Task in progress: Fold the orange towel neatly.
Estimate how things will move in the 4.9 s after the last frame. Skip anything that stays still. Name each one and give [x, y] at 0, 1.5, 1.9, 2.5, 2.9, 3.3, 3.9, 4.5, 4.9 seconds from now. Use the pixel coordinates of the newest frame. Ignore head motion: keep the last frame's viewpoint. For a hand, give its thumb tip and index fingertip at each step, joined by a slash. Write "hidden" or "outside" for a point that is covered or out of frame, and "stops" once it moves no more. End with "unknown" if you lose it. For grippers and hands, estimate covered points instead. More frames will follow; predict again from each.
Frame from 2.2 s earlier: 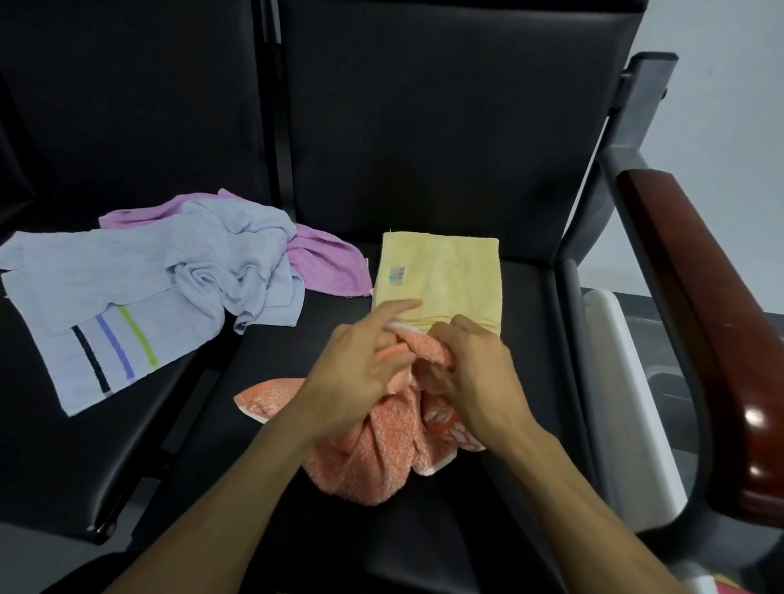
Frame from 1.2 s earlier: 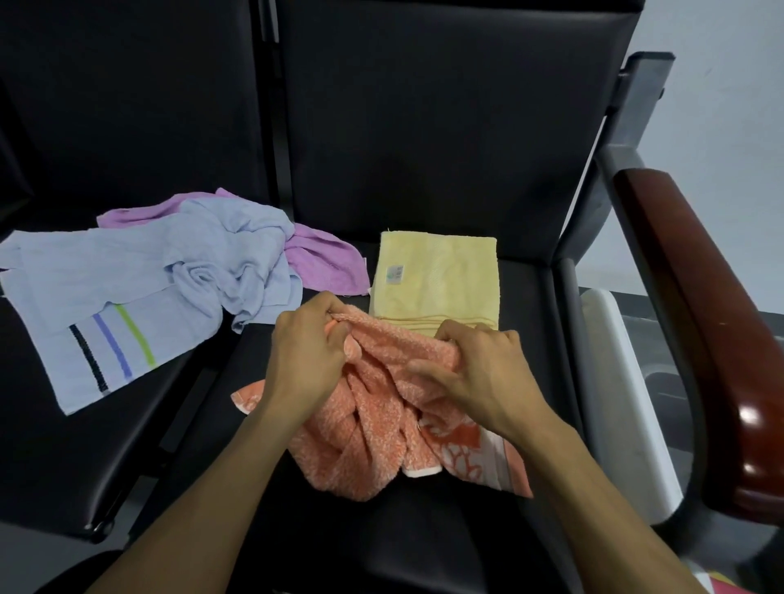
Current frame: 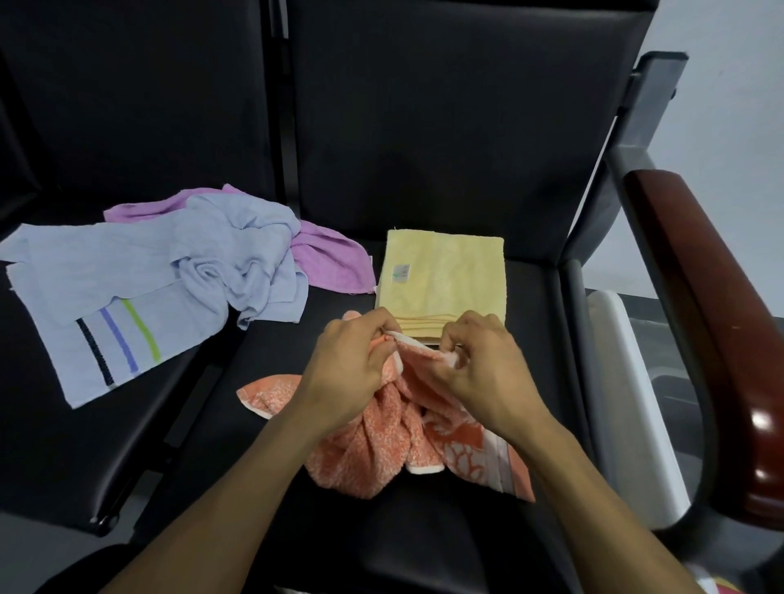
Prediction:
orange leaf-patterned towel: [390, 416] [392, 405] [394, 400] [389, 409] [391, 411] [395, 420] [384, 411] [397, 421] [405, 420]
left hand: [393, 340]/[401, 336] [363, 330]/[369, 325] [384, 328]/[382, 326] [396, 343]/[390, 347] [406, 351]/[412, 345] [425, 361]/[417, 347] [353, 337]/[353, 334] [330, 330]/[329, 327] [321, 331]/[321, 328]
right hand: [423, 358]/[448, 368] [428, 347]/[455, 360] [460, 345]/[433, 343] [415, 351]/[428, 369] [414, 338]/[425, 366] [413, 341]/[429, 372] [415, 363]/[431, 385] [430, 364]/[493, 392] [455, 367]/[514, 389]

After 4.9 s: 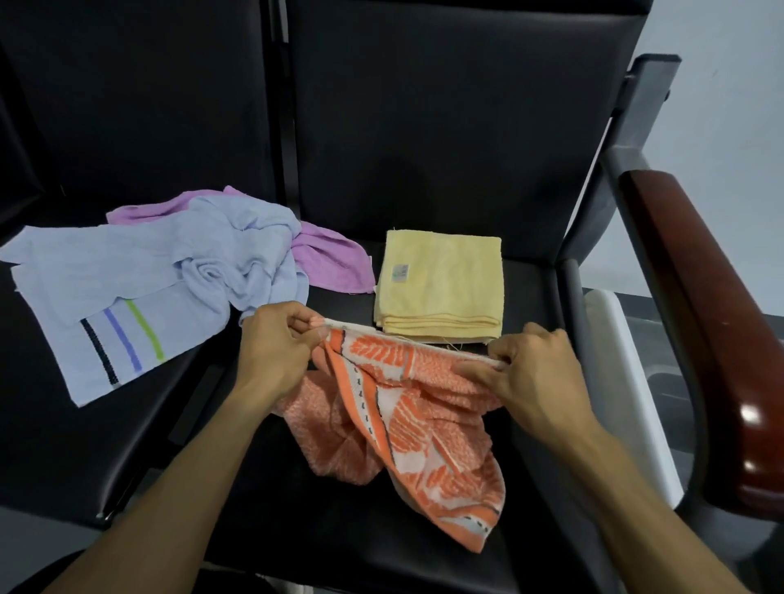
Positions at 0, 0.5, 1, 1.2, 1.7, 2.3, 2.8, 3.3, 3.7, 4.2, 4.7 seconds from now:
orange leaf-patterned towel: [404, 416] [405, 419] [409, 416] [410, 418] [397, 416] [379, 396] [396, 394] [447, 430] [386, 420] outside [407, 494]
left hand: [322, 330]/[322, 327] [319, 330]/[318, 329] [311, 331]/[310, 330] [306, 331]/[305, 329] [284, 327]/[283, 325] [223, 276]/[229, 270] [8, 83]/[5, 73] outside outside [64, 256]/[123, 276] [262, 331]/[270, 344]
right hand: [453, 364]/[510, 385] [469, 358]/[536, 372] [491, 371]/[518, 387] [493, 366]/[553, 387] [513, 373]/[528, 385] [589, 333]/[604, 340] outside outside outside outside [575, 348]/[565, 357]

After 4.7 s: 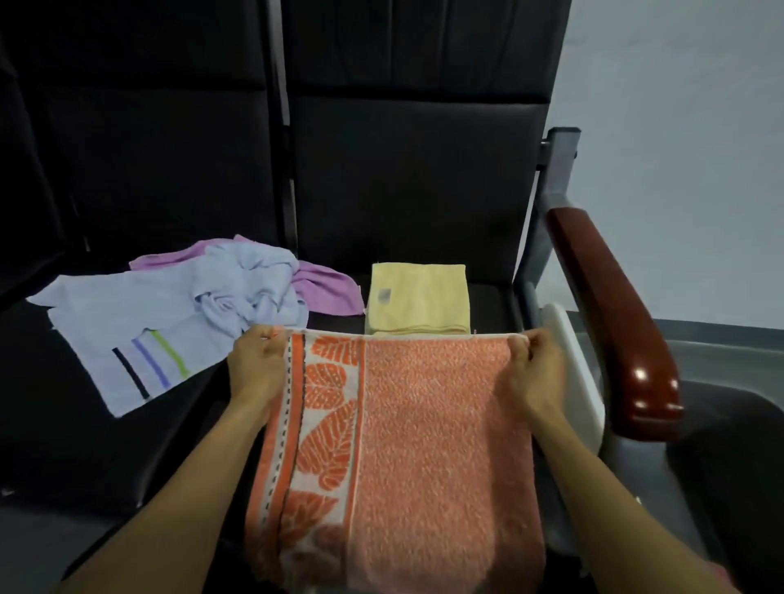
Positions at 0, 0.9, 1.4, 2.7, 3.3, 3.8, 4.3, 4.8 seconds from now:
orange leaf-patterned towel: [398, 459] [401, 451] [405, 457] [400, 465] [381, 459] [381, 453] [378, 448] [389, 453]
left hand: [278, 339]/[284, 349] [383, 351]/[382, 355] [397, 355]/[395, 361] [398, 381]/[394, 374] [345, 362]/[345, 358] [345, 355]/[346, 351] [343, 351]/[341, 348] [353, 341]/[350, 336]
right hand: [519, 337]/[513, 344] [419, 349]/[418, 356] [401, 356]/[402, 363] [436, 362]/[430, 366] [435, 365]/[438, 365] [427, 366]/[437, 369] [433, 354]/[431, 340] [450, 337]/[451, 346]

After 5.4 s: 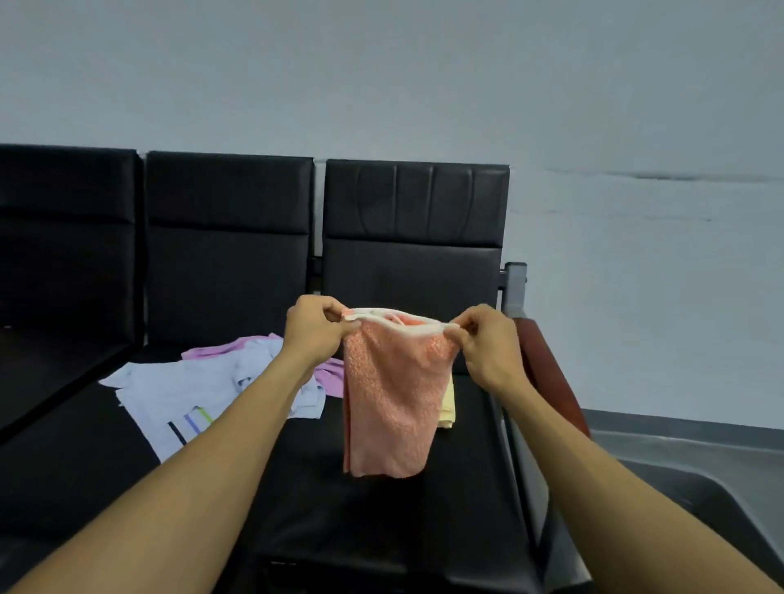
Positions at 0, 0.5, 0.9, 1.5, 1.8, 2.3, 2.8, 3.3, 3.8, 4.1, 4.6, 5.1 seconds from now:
orange leaf-patterned towel: [392, 394] [397, 416] [403, 413] [412, 444] [403, 504] [395, 519] [391, 503] [386, 527] [391, 506] [390, 501] [397, 479] [400, 478]
left hand: [358, 325]/[354, 320] [355, 312]/[350, 309] [362, 319]/[357, 313] [355, 327]/[354, 337] [362, 378]/[368, 387] [367, 422]/[368, 423] [374, 409]/[372, 424] [367, 460]/[362, 445] [370, 460]/[378, 440] [373, 451]/[377, 443] [372, 460]/[376, 440] [379, 466]/[373, 437]
right hand: [446, 325]/[449, 332] [459, 301]/[460, 315] [469, 306]/[473, 321] [487, 313]/[481, 324] [469, 377]/[465, 387] [441, 423]/[441, 431] [437, 410]/[440, 426] [420, 475]/[430, 461] [432, 464]/[419, 445] [422, 450]/[420, 445] [424, 471]/[417, 444] [432, 454]/[428, 431]

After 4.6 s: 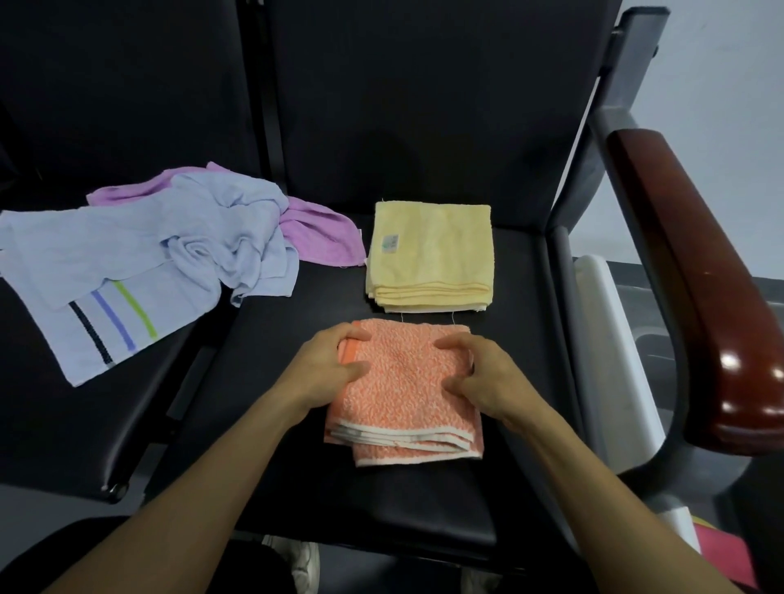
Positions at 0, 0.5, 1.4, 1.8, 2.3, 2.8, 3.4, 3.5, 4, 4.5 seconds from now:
orange leaf-patterned towel: [404, 392] [409, 388] [406, 404] [413, 421] [411, 378] [412, 339] [430, 238] [425, 236] [426, 238] [433, 242]
left hand: [367, 365]/[374, 335] [378, 373]/[369, 329] [390, 356]/[378, 340] [394, 375]/[369, 346] [386, 352]/[356, 300] [391, 346]/[397, 300] [407, 254]/[397, 211] [413, 255]/[406, 217] [417, 248]/[411, 216] [265, 272]/[267, 248]
right hand: [445, 381]/[436, 340] [458, 359]/[453, 323] [427, 352]/[434, 340] [422, 379]/[444, 353] [457, 334]/[468, 315] [445, 357]/[429, 285] [458, 240]/[462, 218] [442, 240]/[448, 216] [435, 242]/[446, 215] [300, 265]/[292, 235]

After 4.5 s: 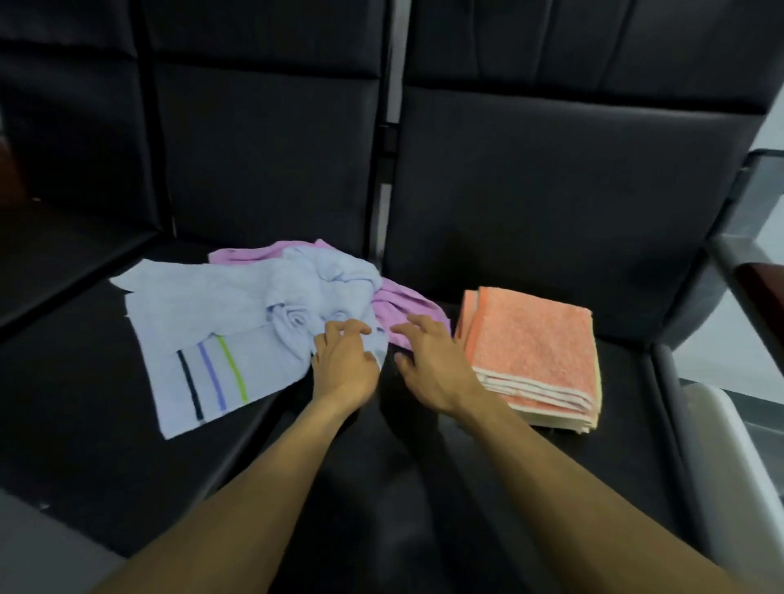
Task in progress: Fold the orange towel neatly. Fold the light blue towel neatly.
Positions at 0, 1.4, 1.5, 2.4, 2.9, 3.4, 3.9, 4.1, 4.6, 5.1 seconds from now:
plain light blue towel: [263, 291] [281, 293] [283, 292] [295, 292] [291, 311] [313, 301] [339, 359] [354, 373] [359, 376] [369, 374]
light blue striped towel: [245, 361] [245, 361] [245, 361] [245, 361] [258, 388] [246, 389] [229, 345] [222, 326] [225, 323] [225, 317]
left hand: [361, 354]/[366, 329] [340, 373]/[344, 372] [359, 374]/[362, 385] [344, 322]/[368, 334] [331, 332]/[338, 330] [280, 315]/[287, 325] [245, 326]/[252, 327] [237, 330]/[238, 331] [256, 328]/[253, 332] [258, 330]/[250, 331]
right hand: [398, 353]/[392, 321] [374, 308]/[376, 286] [386, 320]/[385, 306] [398, 256]/[386, 262] [319, 349]/[355, 317] [368, 288]/[356, 286] [330, 393]/[358, 343] [364, 358]/[373, 345] [331, 392]/[368, 353] [357, 364]/[361, 352]

